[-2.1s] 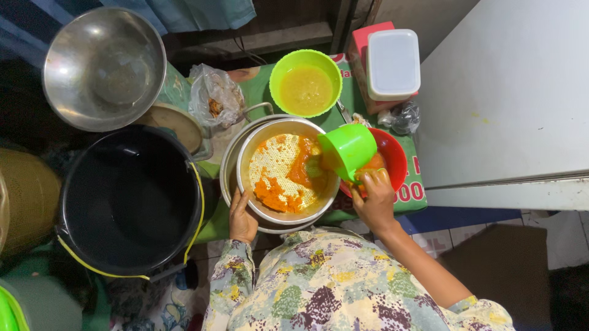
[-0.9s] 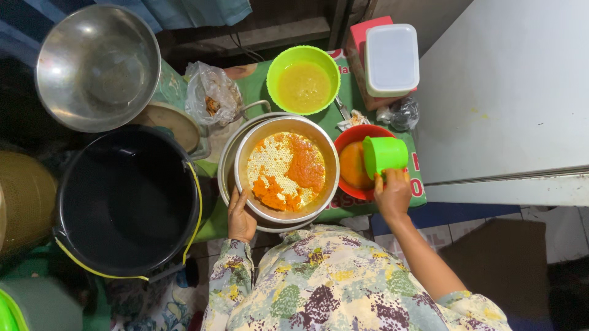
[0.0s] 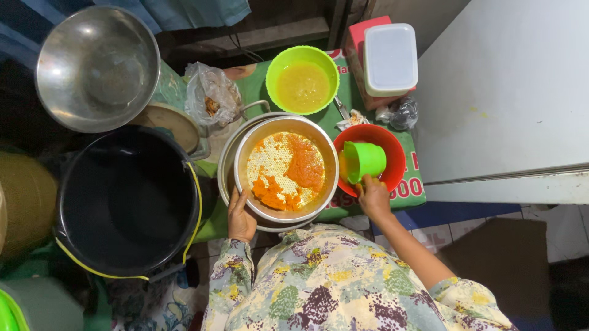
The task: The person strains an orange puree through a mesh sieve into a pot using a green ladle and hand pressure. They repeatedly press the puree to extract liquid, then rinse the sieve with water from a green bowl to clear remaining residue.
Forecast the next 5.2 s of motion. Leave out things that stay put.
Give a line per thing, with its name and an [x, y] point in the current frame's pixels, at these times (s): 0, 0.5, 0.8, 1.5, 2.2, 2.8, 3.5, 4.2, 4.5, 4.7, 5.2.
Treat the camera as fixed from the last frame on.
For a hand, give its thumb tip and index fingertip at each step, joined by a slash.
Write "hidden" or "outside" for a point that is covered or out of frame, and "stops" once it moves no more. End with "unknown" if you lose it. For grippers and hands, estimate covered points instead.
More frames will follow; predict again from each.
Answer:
green plastic ladle cup: [363, 161] [361, 152] [365, 143] [332, 149] [327, 153] [276, 151] [216, 171] [161, 206] stops
left hand: [244, 192]/[243, 178] [244, 192]/[242, 178] [245, 192]/[243, 178] [244, 192]/[242, 179] [244, 193]/[244, 179] [247, 193]/[244, 179] [258, 196]/[257, 184] [250, 198]/[244, 184] [260, 196]/[253, 179] [260, 196]/[251, 178] [256, 198]/[247, 180]
right hand: [358, 185]/[363, 182] [377, 173]/[376, 175] [380, 167]/[381, 168] [350, 187]/[351, 183] [347, 189]/[348, 186] [296, 181]/[297, 182] [264, 194]/[257, 187] [207, 203]/[207, 197] [320, 149]/[314, 143] [366, 158]/[362, 150] [364, 186]/[365, 163]

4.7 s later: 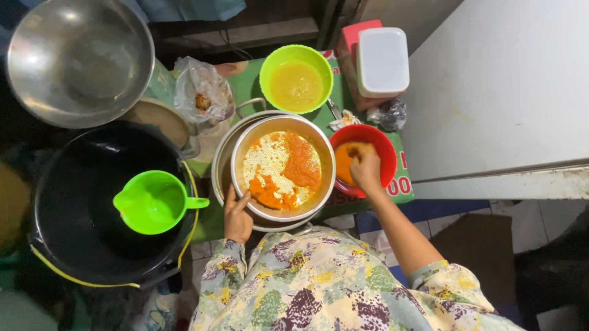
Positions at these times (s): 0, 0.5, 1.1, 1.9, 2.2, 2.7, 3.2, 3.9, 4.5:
red plastic bowl: [363, 160] [363, 160] [363, 160] [363, 160] [363, 160] [359, 158] [372, 133] [339, 130] [327, 132]
right hand: [355, 156]/[351, 148] [352, 183]/[353, 162] [338, 165]/[335, 144] [355, 175]/[351, 169] [385, 167]/[395, 162] [374, 173]/[371, 179] [395, 151]/[391, 158] [371, 141]/[369, 149] [365, 139]/[365, 127]

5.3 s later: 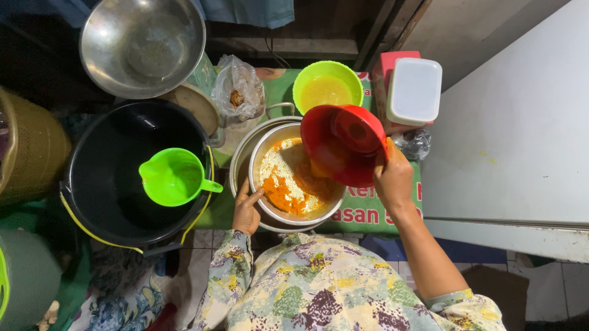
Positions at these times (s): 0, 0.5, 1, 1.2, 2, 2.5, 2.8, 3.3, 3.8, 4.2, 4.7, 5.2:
red plastic bowl: [344, 145] [330, 145] [330, 145] [331, 145] [393, 157] [382, 178] stops
right hand: [381, 152]/[381, 138] [369, 159]/[372, 135] [369, 157]/[372, 135] [371, 156]/[373, 135] [402, 183]/[398, 186] [394, 194]/[390, 205] [396, 178]/[404, 172] [295, 173]/[293, 147] [320, 181]/[316, 164] [321, 202]/[315, 191] [325, 158]/[313, 165] [319, 155]/[321, 169]

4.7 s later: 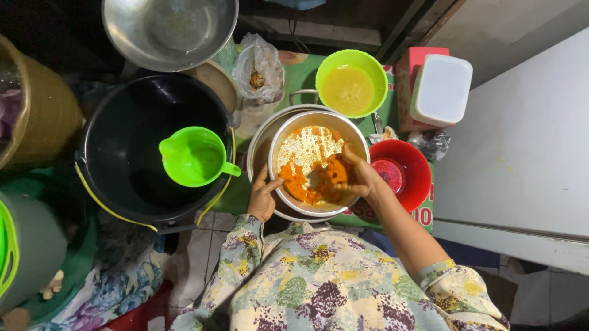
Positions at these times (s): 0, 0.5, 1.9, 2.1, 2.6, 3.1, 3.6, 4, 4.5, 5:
lump of orange pulp: [337, 171] [337, 166] [339, 165] [340, 165] [376, 149] [393, 178] [385, 165] [375, 167] [378, 178] [392, 165]
right hand: [341, 150]/[328, 156] [334, 147]/[334, 161] [336, 148]/[333, 168] [335, 149]/[333, 169] [370, 164]/[373, 152] [388, 182]/[393, 174] [384, 166]/[388, 158] [375, 166]/[375, 161] [376, 178]/[378, 174] [393, 164]/[394, 161]

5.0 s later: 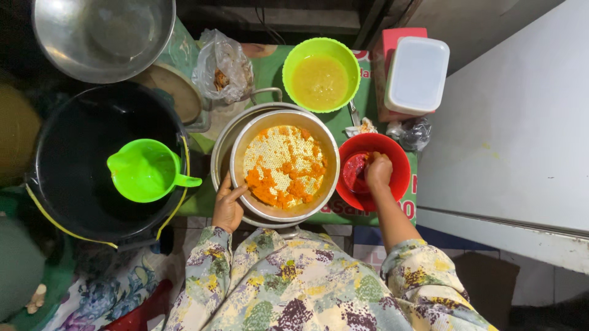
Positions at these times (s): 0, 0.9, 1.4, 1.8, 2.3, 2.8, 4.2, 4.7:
round metal mesh sieve: [284, 165] [292, 170] [303, 164] stops
lump of orange pulp: [369, 160] [372, 167] [376, 172] [379, 176] [317, 159] [306, 163] hidden [360, 174]
left hand: [244, 186]/[238, 165] [253, 190]/[248, 168] [265, 185]/[259, 164] stops
right hand: [369, 159]/[370, 155] [373, 165]/[376, 157] [351, 176]/[347, 169] [392, 161]/[383, 159] [322, 139]/[325, 160] [312, 132]/[313, 157] [329, 172]/[333, 154] [302, 169]/[296, 154]

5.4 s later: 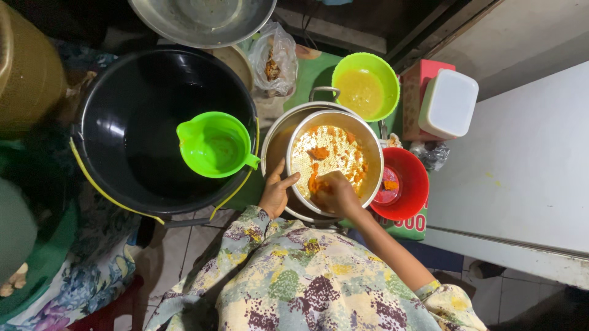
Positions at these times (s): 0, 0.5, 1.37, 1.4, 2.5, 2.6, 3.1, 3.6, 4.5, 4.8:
lump of orange pulp: [320, 187] [344, 174] [354, 166] [354, 166] [351, 161] [351, 162] [353, 165] [355, 164] [380, 161] [410, 179]
right hand: [321, 194]/[320, 183] [344, 161]/[338, 159] [357, 140]/[354, 161] [357, 139]/[354, 161] [364, 140]/[344, 151] [361, 145]/[348, 152] [360, 141]/[357, 162] [365, 138]/[358, 162] [365, 165]/[371, 155] [402, 178]/[406, 171]

